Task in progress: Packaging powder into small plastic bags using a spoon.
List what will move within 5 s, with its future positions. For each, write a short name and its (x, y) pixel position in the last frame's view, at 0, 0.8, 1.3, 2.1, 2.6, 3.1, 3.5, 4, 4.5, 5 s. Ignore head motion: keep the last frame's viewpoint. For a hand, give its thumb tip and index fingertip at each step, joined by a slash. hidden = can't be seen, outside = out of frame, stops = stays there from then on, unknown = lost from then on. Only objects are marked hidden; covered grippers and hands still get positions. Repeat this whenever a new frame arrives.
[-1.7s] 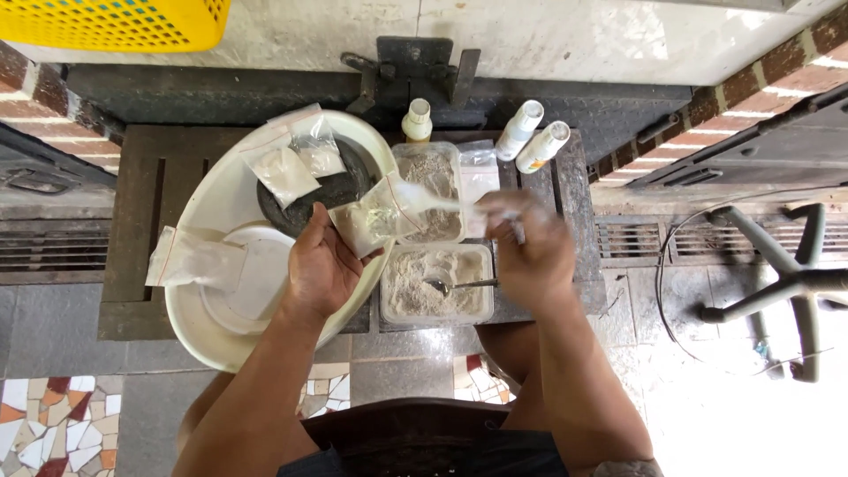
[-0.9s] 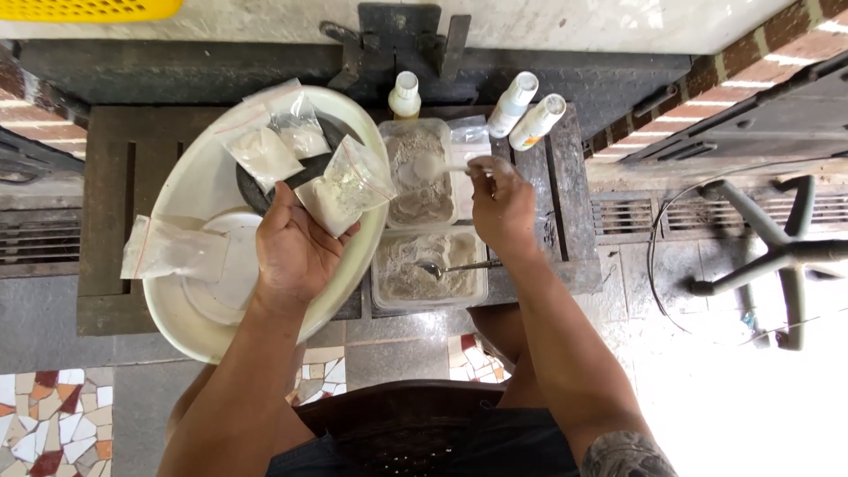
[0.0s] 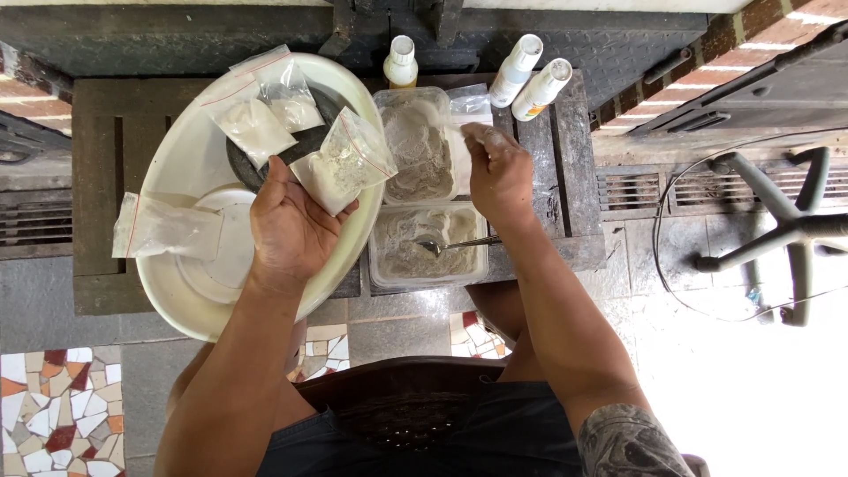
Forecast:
white plastic spoon: (443, 134) (451, 134) (452, 141) (446, 153) (457, 148) (451, 152) (455, 152) (456, 149) (451, 147) (425, 166)
right hand: (469, 139)/(461, 131) (478, 141)/(467, 138) (477, 143)/(468, 140) (461, 154)/(458, 156) (470, 149)/(466, 154) (470, 153)/(463, 158) (468, 152)/(460, 156) (472, 148)/(466, 148) (467, 149)/(458, 152) (441, 168)/(436, 167)

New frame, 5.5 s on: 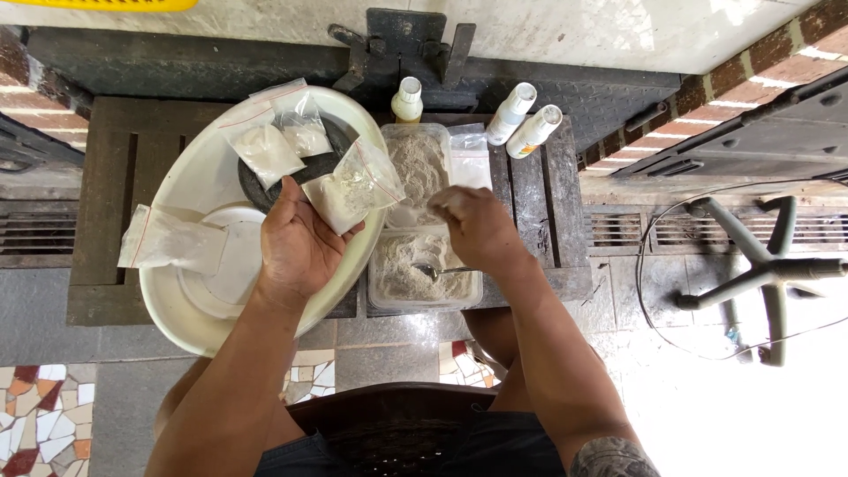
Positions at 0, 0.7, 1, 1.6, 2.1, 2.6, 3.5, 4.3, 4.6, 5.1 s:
white plastic spoon: (424, 201) (450, 176) (446, 176) (451, 175) (454, 175) (468, 168) (442, 185) (446, 174) stops
right hand: (439, 207)/(433, 212) (468, 180)/(460, 180) (464, 184)/(456, 182) (469, 179)/(462, 176) (476, 178)/(469, 172) (510, 167)/(496, 163) (498, 192)/(473, 190) (468, 179)/(463, 176) (469, 183)/(462, 175) (475, 177)/(468, 173)

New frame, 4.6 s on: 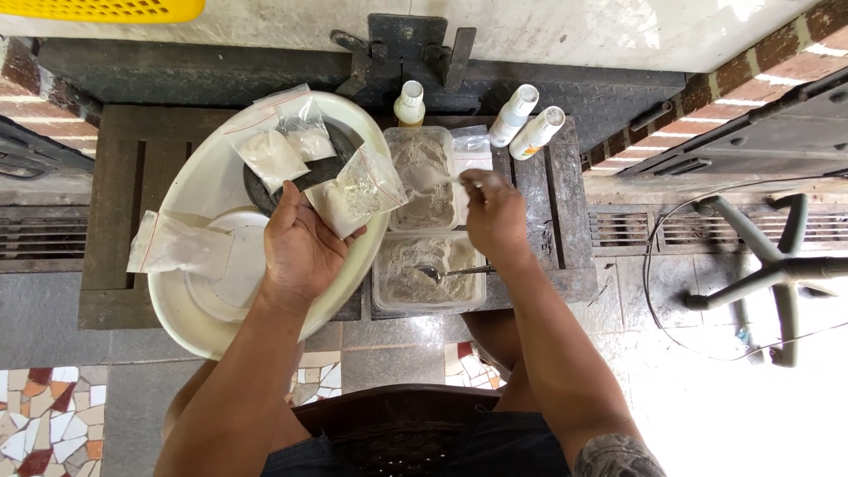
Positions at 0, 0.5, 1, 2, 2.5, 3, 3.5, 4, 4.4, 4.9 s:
white plastic spoon: (448, 179) (453, 177) (486, 165) (461, 167) (449, 175) (457, 173) (427, 187) (422, 188) (445, 174) (434, 186)
right hand: (471, 186)/(464, 179) (477, 180)/(470, 176) (546, 168)/(526, 163) (489, 177)/(480, 171) (472, 182)/(463, 181) (477, 180)/(469, 179) (439, 199)/(428, 200) (440, 200)/(429, 196) (464, 182)/(454, 179) (449, 192)/(442, 191)

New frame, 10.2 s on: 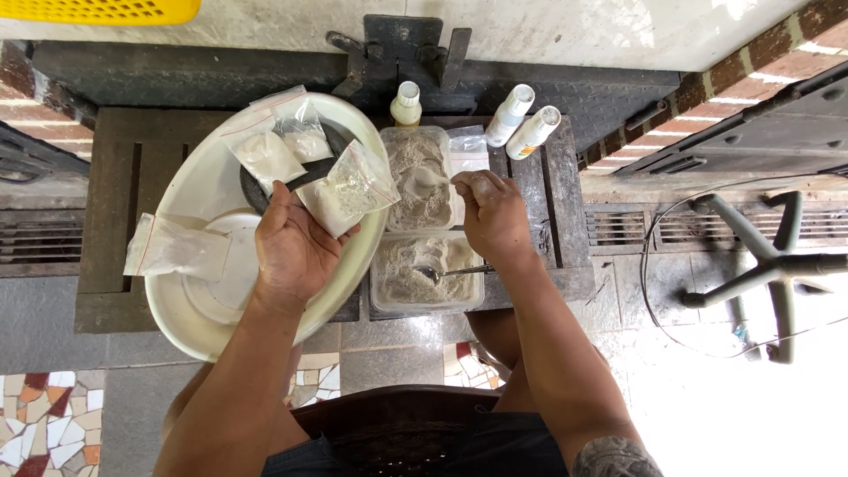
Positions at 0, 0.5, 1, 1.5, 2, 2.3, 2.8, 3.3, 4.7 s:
small zip bag of powder: (348, 189) (350, 191) (350, 192) (350, 191) (352, 192) (358, 194) (365, 199) (361, 198) (348, 190)
white plastic spoon: (445, 180) (449, 174) (456, 171) (455, 172) (475, 167) (483, 172) (468, 184) (432, 194) (452, 174)
left hand: (266, 177)/(320, 179) (268, 178)/(320, 183) (267, 178)/(320, 183) (270, 178)/(320, 185) (270, 178)/(322, 182) (276, 184)/(328, 186) (285, 182)/(340, 187) (286, 181)/(339, 188) (272, 179)/(319, 184)
right hand: (459, 185)/(454, 189) (465, 183)/(457, 181) (470, 179)/(465, 178) (480, 174)/(470, 174) (516, 164)/(495, 165) (567, 165)/(536, 169) (530, 178)/(503, 189) (494, 205)/(467, 216) (481, 173)/(470, 172)

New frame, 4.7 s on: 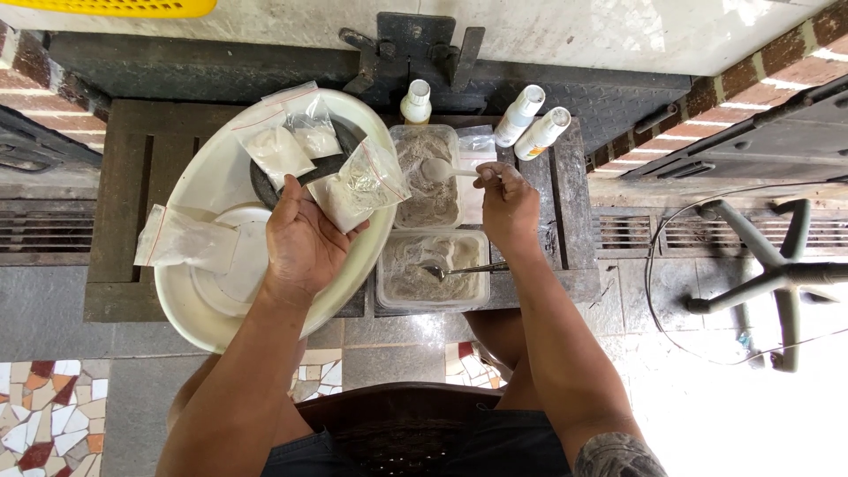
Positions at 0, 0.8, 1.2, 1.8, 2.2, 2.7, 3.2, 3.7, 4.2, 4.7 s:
small zip bag of powder: (359, 186) (362, 189) (369, 193) (369, 193) (357, 185) (359, 187) (362, 187) (368, 192) (375, 195) (352, 182)
white plastic spoon: (461, 172) (489, 164) (475, 176) (454, 178) (443, 181) (452, 177) (468, 167) (476, 172) (432, 193) (460, 160)
left hand: (284, 173)/(330, 179) (286, 173)/(335, 181) (293, 174)/(344, 184) (297, 178)/(346, 186) (281, 173)/(333, 176) (282, 174)/(334, 173) (284, 174)/(334, 178) (293, 178)/(342, 186) (301, 179)/(348, 187) (272, 170)/(328, 169)
right hand: (491, 172)/(480, 171) (561, 159)/(533, 164) (537, 172)/(513, 180) (518, 198)/(491, 201) (474, 184)/(462, 184) (479, 183)/(470, 178) (508, 170)/(491, 170) (553, 170)/(524, 175) (483, 203)/(463, 205) (496, 175)/(479, 173)

